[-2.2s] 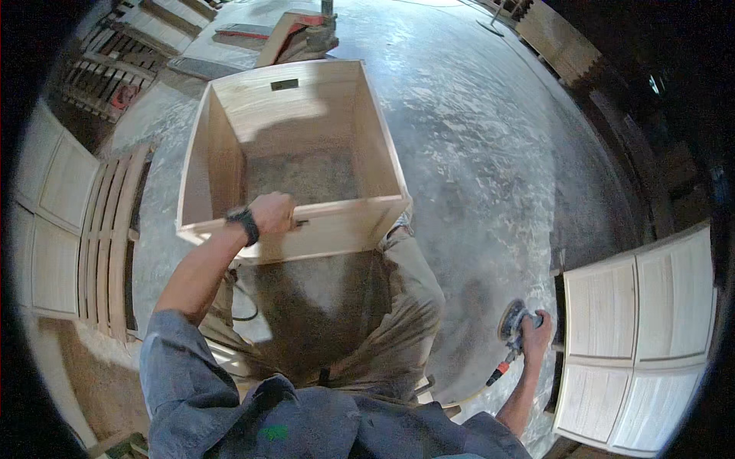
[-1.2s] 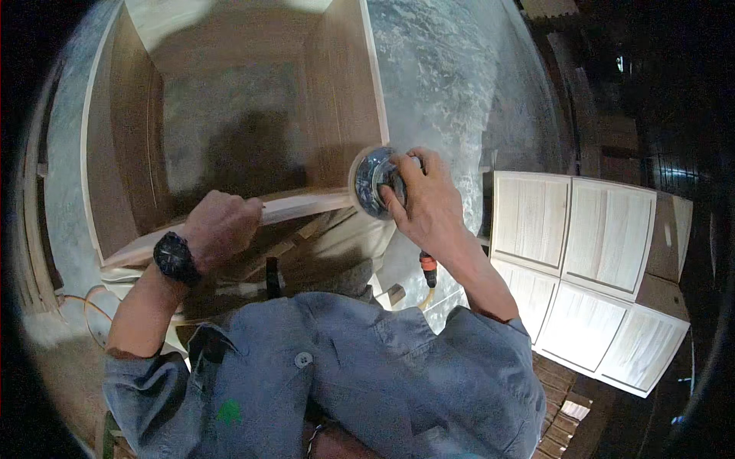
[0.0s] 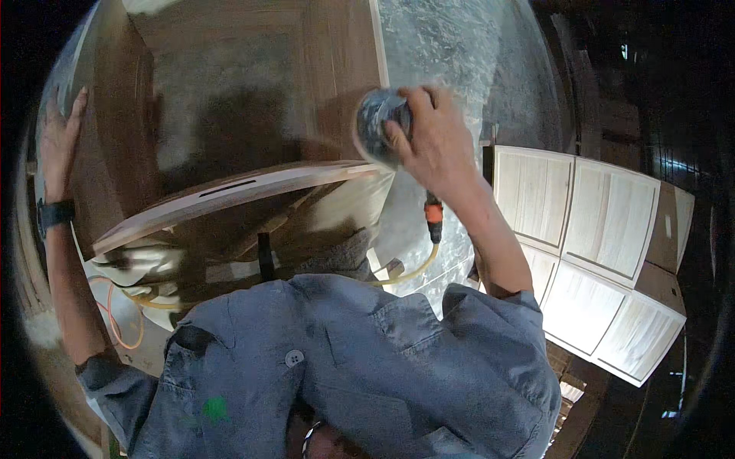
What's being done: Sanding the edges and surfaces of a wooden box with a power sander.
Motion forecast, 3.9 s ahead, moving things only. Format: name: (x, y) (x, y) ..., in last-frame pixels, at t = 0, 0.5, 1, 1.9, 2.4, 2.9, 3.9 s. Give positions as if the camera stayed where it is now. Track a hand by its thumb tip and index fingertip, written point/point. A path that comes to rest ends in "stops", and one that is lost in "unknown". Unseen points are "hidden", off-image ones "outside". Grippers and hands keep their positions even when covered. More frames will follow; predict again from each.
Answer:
open wooden box: (227, 98) (231, 96) (240, 95) (239, 90) (241, 89) (237, 92) (234, 82)
pneumatic orbital sander: (388, 129) (394, 99) (401, 111) (403, 124) (400, 130) (400, 141) (395, 72)
left hand: (75, 119)/(73, 89) (87, 84)/(76, 82) (95, 75)/(80, 72) (96, 69)/(83, 69) (96, 67)/(83, 70) (94, 72)/(82, 68) (96, 70)/(84, 77)
right hand: (398, 124)/(409, 93) (401, 94)/(414, 68) (412, 108)/(422, 81) (413, 123)/(426, 96) (409, 127)/(421, 104) (410, 142)/(422, 116) (404, 60)/(416, 41)

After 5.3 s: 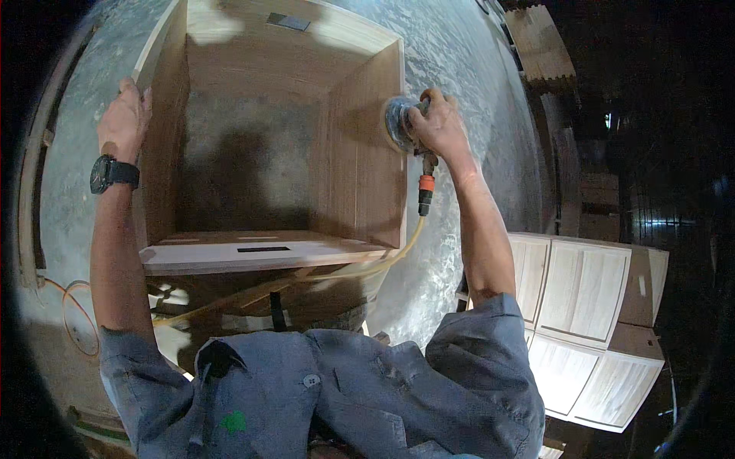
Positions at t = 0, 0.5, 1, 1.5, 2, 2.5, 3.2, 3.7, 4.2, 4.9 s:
pneumatic orbital sander: (407, 123) (412, 114) (411, 94) (406, 80) (411, 67) (407, 56) (410, 45) (403, 45) stops
left hand: (145, 89)/(129, 91) (144, 91)/(129, 92) (144, 93)/(129, 96) (140, 98)/(125, 99) (140, 98)/(127, 99) (140, 101)/(127, 101) (144, 102)/(130, 99) (138, 107)/(123, 104) stops
right hand: (413, 111)/(426, 97) (416, 100)/(430, 87) (416, 78)/(427, 65) (407, 63)/(421, 52) (413, 52)/(425, 44) (408, 42)/(420, 32) (413, 39)/(416, 33) (407, 27)/(409, 27) (399, 27)/(408, 21) (405, 31)/(408, 27)

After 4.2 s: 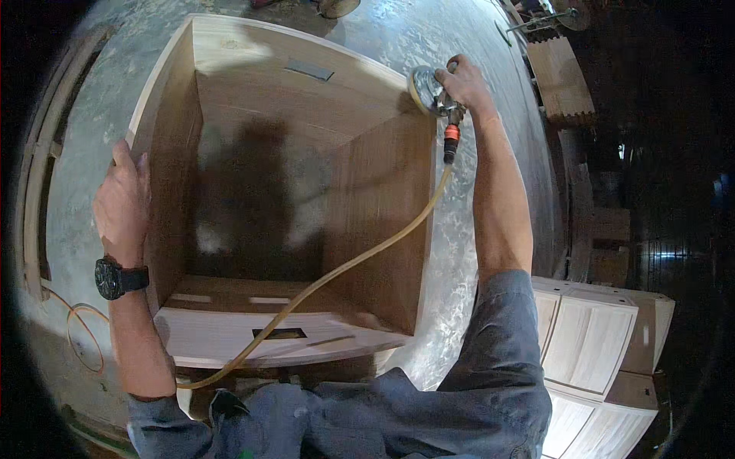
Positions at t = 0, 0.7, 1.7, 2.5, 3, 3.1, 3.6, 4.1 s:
pneumatic orbital sander: (433, 92) (439, 93) (444, 137) (438, 92) (444, 102) (444, 123) (441, 227) (441, 121)
left hand: (140, 157)/(123, 152) (143, 155)/(126, 144) (147, 148)/(132, 146) (142, 149)/(127, 140) (148, 147)/(132, 136) (145, 147)/(129, 142) stops
right hand: (437, 74)/(447, 65) (443, 79)/(447, 73) (447, 120)/(459, 106) (446, 72)/(457, 64) (450, 83)/(458, 76) (450, 107)/(463, 94) (451, 223)/(462, 207) (452, 101)/(462, 95)

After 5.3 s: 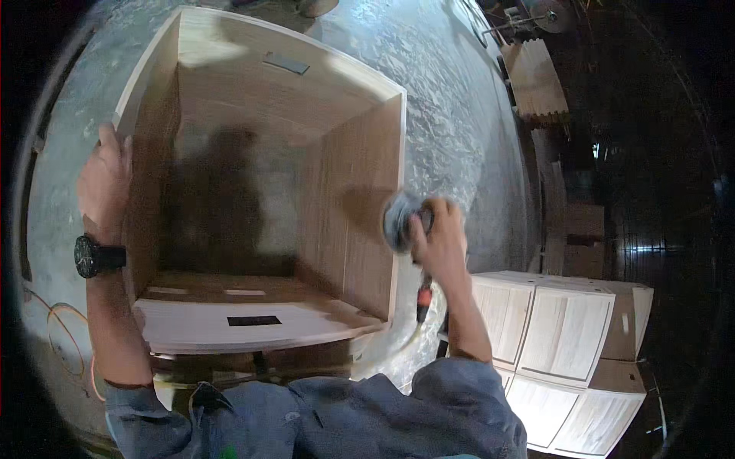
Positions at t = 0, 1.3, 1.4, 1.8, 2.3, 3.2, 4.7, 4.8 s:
open wooden box: (255, 184) (231, 181) (228, 181) (224, 181) (210, 185) (197, 176) (190, 173) (196, 173)
pneumatic orbital sander: (409, 224) (302, 42) (303, 42) (411, 89) (297, 32) (186, 17) (168, 21) (180, 14)
left hand: (122, 136)/(110, 136) (130, 140)/(114, 141) (127, 141)/(113, 143) (131, 142)/(120, 131) (122, 145)/(118, 145) (127, 154)/(118, 147) (124, 151)/(116, 144) (130, 150)/(122, 151)
right hand: (415, 219)/(428, 204) (304, 18)/(320, 6) (303, 19)/(319, 6) (416, 70)/(421, 72) (296, 11)/outside outside outside outside

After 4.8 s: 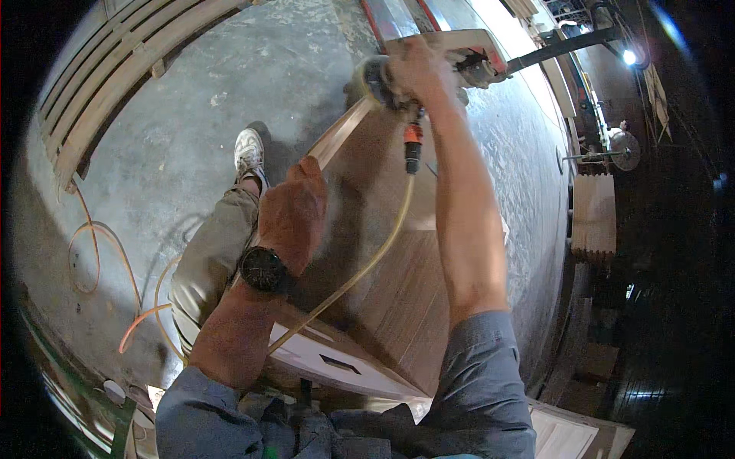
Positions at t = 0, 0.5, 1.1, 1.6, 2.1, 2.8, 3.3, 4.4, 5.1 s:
open wooden box: (370, 250) (372, 251) (367, 255) (368, 253) (373, 258) (368, 252) (365, 268) (360, 280) (359, 289)
pneumatic orbital sander: (387, 85) (397, 92) (383, 91) (385, 93) (374, 114) (394, 86) (340, 133) (264, 225) (260, 244)
left hand: (309, 188)/(303, 184) (308, 185)/(306, 178) (310, 185)/(304, 176) (310, 183)/(305, 175) (311, 183)/(306, 177) (312, 186)/(303, 184) (289, 203)/(281, 188) (230, 302)/(231, 277) (217, 314)/(229, 282)
right hand: (394, 58)/(412, 42) (405, 65)/(423, 52) (390, 66)/(404, 48) (396, 73)/(410, 53) (380, 83)/(396, 67) (399, 62)/(412, 46) (340, 102)/(352, 82) (262, 212)/(266, 179) (264, 226)/(264, 194)

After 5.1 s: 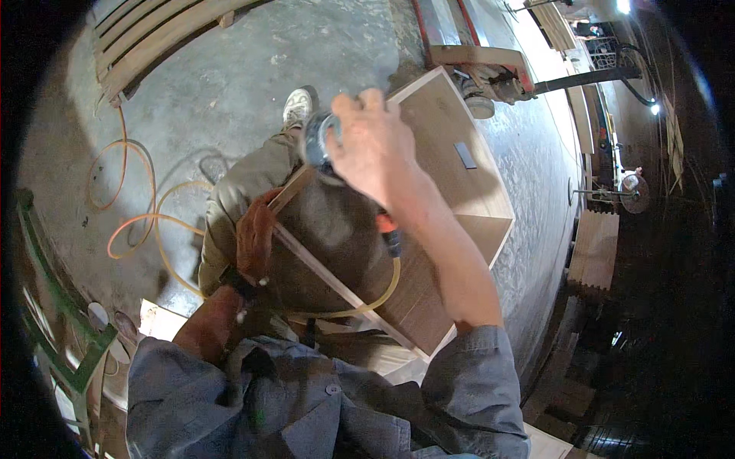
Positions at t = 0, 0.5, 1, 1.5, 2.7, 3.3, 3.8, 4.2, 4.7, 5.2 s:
open wooden box: (396, 212) (392, 226) (386, 238) (387, 239) (382, 243) stops
pneumatic orbital sander: (330, 149) (320, 152) (313, 165) (274, 209) (245, 228) (273, 203) (265, 212) (264, 211) (260, 221) (258, 226)
left hand: (265, 207)/(277, 190) (268, 205)/(276, 194) (257, 215)/(268, 200) (227, 229)/(247, 224) (219, 229)/(239, 228) stops
right hand: (340, 134)/(345, 112) (329, 137)/(342, 117) (325, 147)/(338, 127) (279, 199)/(286, 171) (256, 222)/(256, 192) (276, 189)/(283, 161) (269, 199)/(279, 171) (269, 192)/(278, 166) (269, 209)/(274, 187) (268, 216)/(272, 199)

